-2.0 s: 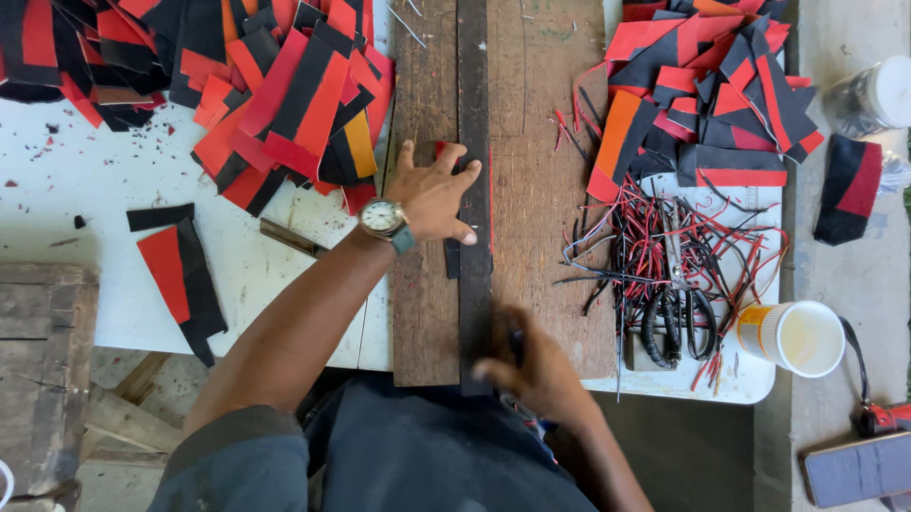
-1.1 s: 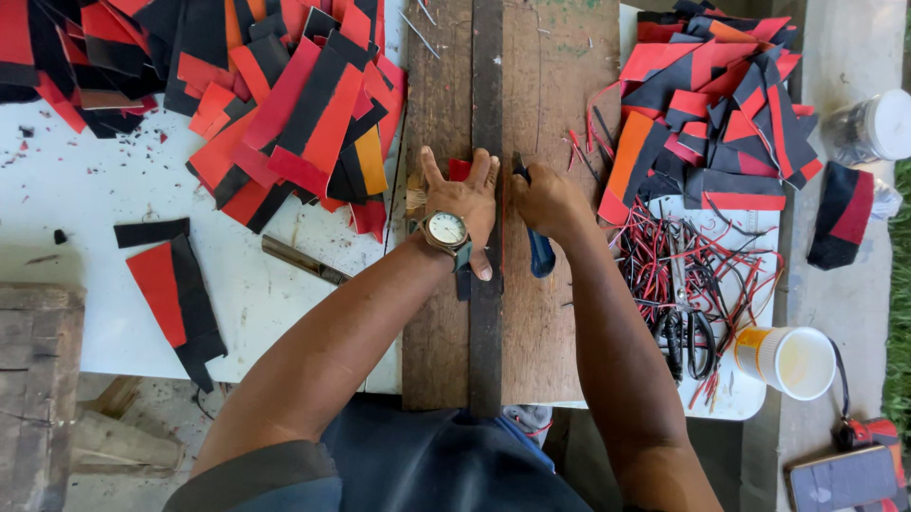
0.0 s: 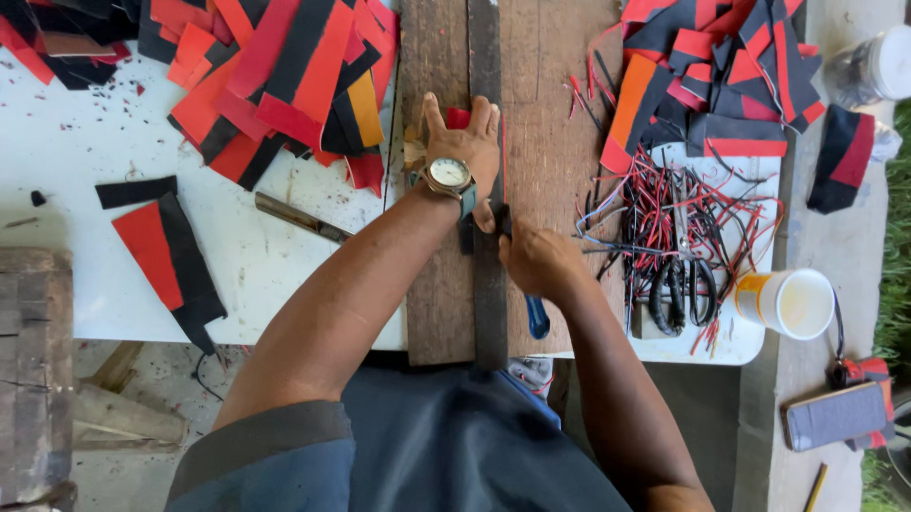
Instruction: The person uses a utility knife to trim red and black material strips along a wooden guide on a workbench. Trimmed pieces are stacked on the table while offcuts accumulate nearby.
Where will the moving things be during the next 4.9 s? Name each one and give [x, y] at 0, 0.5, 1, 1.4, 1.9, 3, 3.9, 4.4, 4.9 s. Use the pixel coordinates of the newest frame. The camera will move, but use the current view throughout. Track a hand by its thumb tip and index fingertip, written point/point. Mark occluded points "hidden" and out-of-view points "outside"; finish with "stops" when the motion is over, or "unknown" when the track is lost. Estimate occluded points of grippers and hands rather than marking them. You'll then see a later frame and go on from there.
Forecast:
blue utility knife: [524, 277] [548, 238] [529, 182] [526, 224] [527, 329] [618, 246] [534, 268] [534, 292] [540, 306]
long dark straightedge guide: [487, 149] [486, 143] [488, 152] [489, 147] [487, 147] [481, 131] [495, 104] [489, 109] [489, 120]
red and black piece with crimson end: [464, 182] [465, 182] [465, 188] [464, 186] [465, 186] [459, 186] [460, 163] [298, 36] [298, 36]
left hand: [483, 235]/[490, 100] [485, 241]/[488, 103] [486, 248]/[489, 113] [488, 247]/[489, 114] [486, 238]/[485, 100] [476, 161]/[453, 95] [450, 86]/[448, 65] [590, 82]/[600, 17] [665, 52]/[667, 23]
right hand: [503, 238]/[522, 239] [533, 198]/[544, 201] [509, 137]/[525, 145] [506, 200]/[514, 202] [508, 295]/[526, 296] [611, 213]/[633, 212] [507, 283]/[547, 257] [509, 308]/[542, 284] [511, 325]/[549, 298]

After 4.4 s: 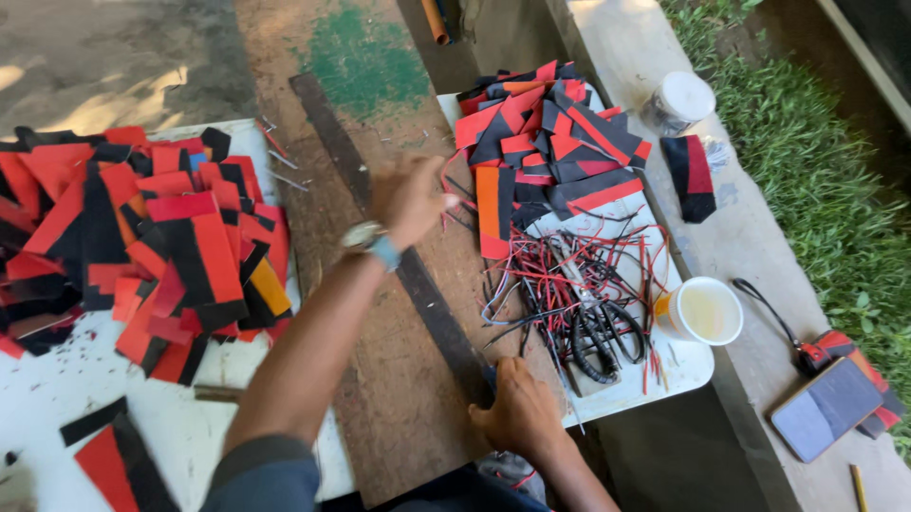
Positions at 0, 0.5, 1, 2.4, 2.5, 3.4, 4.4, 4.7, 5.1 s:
blue utility knife: [492, 381] [504, 393] [558, 392] [435, 417] [434, 416] [489, 324] [447, 291] [455, 314] [466, 358]
long dark straightedge guide: [391, 242] [394, 250] [404, 232] [382, 269] [381, 267] [389, 264] [396, 272] [393, 266] [397, 264]
orange and black piece with red end: [494, 210] [495, 204] [386, 298] [368, 294] [368, 293] [375, 292] [383, 302] stops
left hand: [458, 196]/[443, 151] [499, 157]/[488, 140] [375, 255]/[362, 241] [403, 323]/[390, 248] [403, 322]/[391, 247] [400, 344]/[380, 246] [413, 356]/[387, 239] stops
right hand: [474, 405]/[498, 371] [482, 422]/[509, 382] [516, 405]/[534, 334] [412, 463]/[438, 371] [414, 460]/[439, 371] [471, 295]/[478, 301] [425, 271]/[435, 267] [421, 285]/[437, 285] [435, 327]/[454, 322]

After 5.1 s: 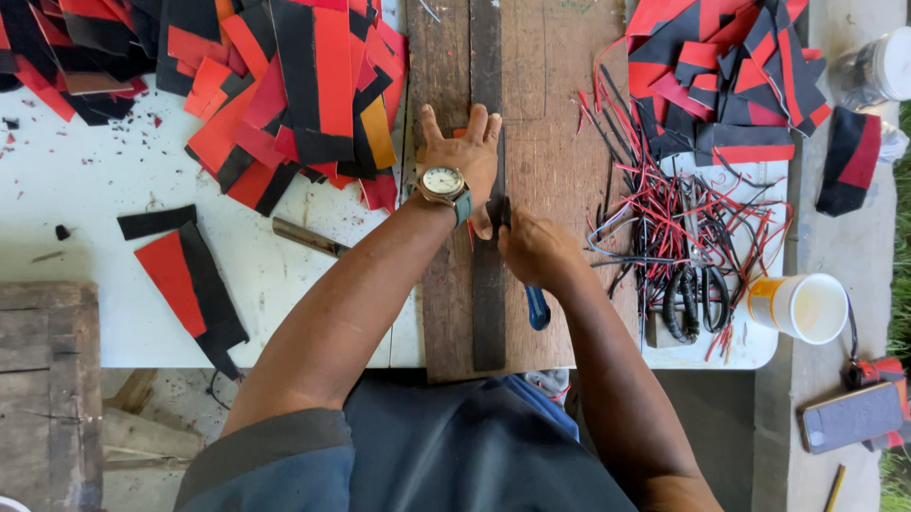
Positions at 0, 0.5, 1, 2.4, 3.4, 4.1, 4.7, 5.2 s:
blue utility knife: [522, 270] [551, 306] [529, 184] [528, 316] [532, 193] [537, 324] [545, 240] [625, 264]
left hand: [479, 247]/[489, 109] [481, 242]/[490, 106] [484, 251]/[488, 115] [483, 245]/[488, 109] [488, 250]/[493, 111] [486, 244]/[489, 106] [470, 238]/[516, 135] [459, 186]/[440, 109]
right hand: [503, 230]/[519, 230] [530, 261]/[540, 257] [509, 138]/[523, 149] [507, 277]/[524, 276] [516, 165]/[518, 161] [513, 283]/[532, 284] [512, 211]/[535, 215] [620, 221]/[637, 217]

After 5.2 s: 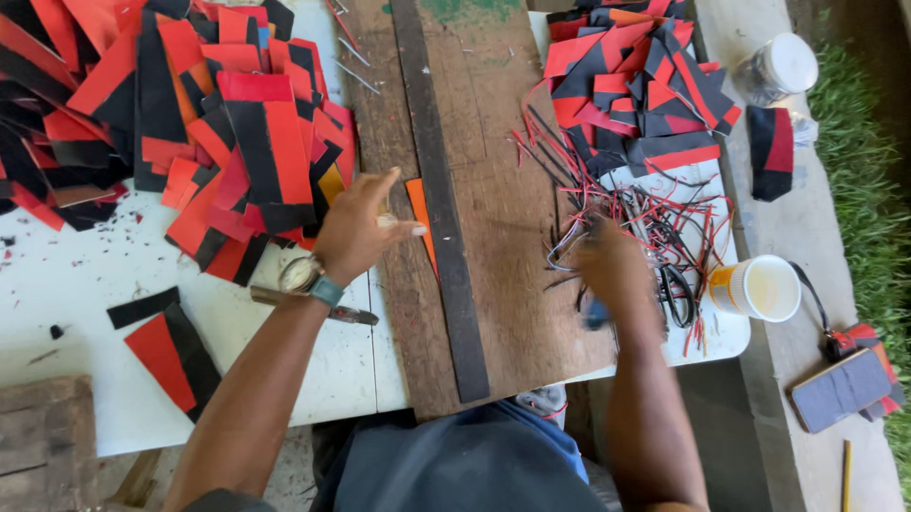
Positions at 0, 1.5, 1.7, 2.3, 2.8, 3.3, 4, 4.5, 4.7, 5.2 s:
blue utility knife: [595, 277] [586, 332] [589, 332] [489, 338] [489, 334] [489, 335] [502, 230] [495, 233] [494, 236] [507, 299]
long dark straightedge guide: [434, 185] [479, 184] [477, 173] [432, 192] [438, 195] [437, 193] [442, 198] stops
orange and black piece with red end: [423, 225] [464, 227] [445, 232] [444, 232] [442, 234] [440, 235] [440, 245] stops
left hand: [423, 230]/[395, 166] [445, 209]/[435, 204] [431, 210]/[419, 205] [450, 253]/[446, 192] [456, 243]/[451, 181] [451, 245]/[444, 184] [460, 286]/[435, 178] [467, 291]/[443, 181] [466, 291]/[445, 184] [466, 283]/[441, 182]
right hand: [582, 238]/[597, 232] [546, 329]/[550, 305] [539, 332]/[551, 290] [467, 380]/[488, 303] [466, 372]/[487, 298] [467, 372]/[488, 300] [474, 194]/[485, 197] [466, 198]/[483, 196] [467, 213]/[472, 203] [477, 262]/[495, 260]

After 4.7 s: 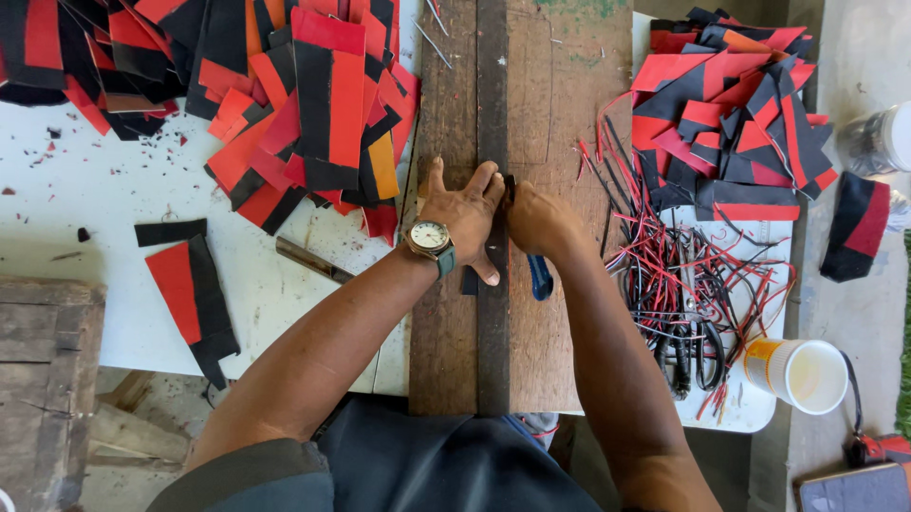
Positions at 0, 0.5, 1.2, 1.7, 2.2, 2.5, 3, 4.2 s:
blue utility knife: [530, 239] [527, 307] [542, 238] [531, 242] [535, 358] [570, 340] [538, 225] [545, 273]
thin red-orange offcut: hidden hidden hidden hidden [512, 226] [512, 226] hidden [515, 203]
left hand: [488, 290]/[494, 175] [490, 282]/[491, 172] [487, 284]/[490, 167] [493, 291]/[498, 173] [492, 280]/[492, 168] [489, 274]/[517, 186] [493, 285]/[487, 173] [488, 270]/[528, 169]
right hand: [508, 209]/[516, 200] [506, 262]/[524, 264] [524, 193]/[534, 202] [515, 204]/[528, 208] [513, 318]/[528, 314] [554, 295]/[565, 301] [517, 179]/[530, 183] [516, 244]/[543, 245]

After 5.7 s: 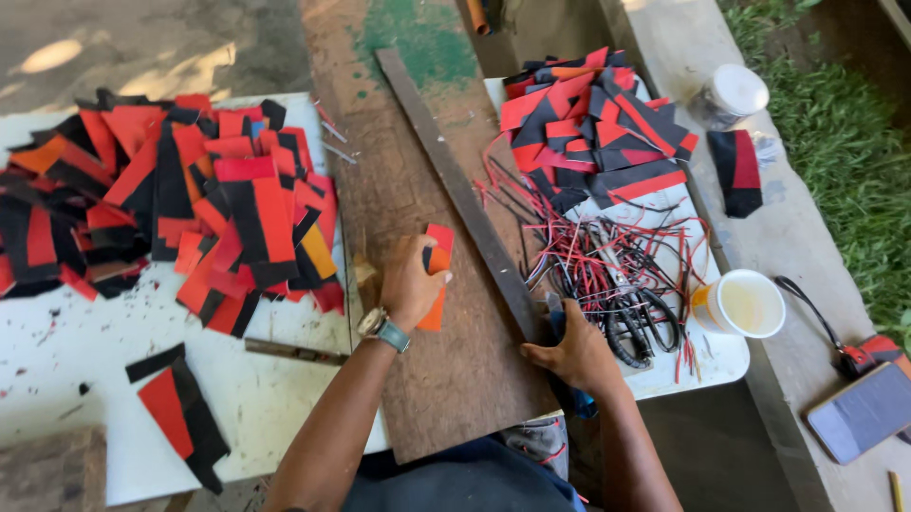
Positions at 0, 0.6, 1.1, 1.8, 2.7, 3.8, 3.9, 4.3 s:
blue utility knife: [567, 351] [529, 330] [524, 336] [566, 360] [470, 367] [467, 371] [468, 371] [512, 309]
long dark straightedge guide: [467, 206] [450, 203] [446, 195] [469, 214] [427, 241] stops
orange and black piece with red end: [433, 277] [297, 248] stops
black piece with red edge stripe: [638, 182] [638, 182] [640, 183] [443, 227] [426, 274] stops
left hand: [446, 267]/[431, 241] [336, 175]/[304, 126] [614, 169]/[610, 168] [430, 264]/[422, 255] [444, 298]/[436, 237] [443, 304]/[429, 236] [443, 305]/[431, 234] [444, 309]/[427, 216]
right hand: [524, 351]/[560, 307] [502, 352]/[536, 316] [500, 360]/[529, 319] [522, 351]/[530, 323] [450, 403]/[479, 334] [444, 401]/[473, 333] [445, 404]/[474, 335] [488, 280]/[499, 283]

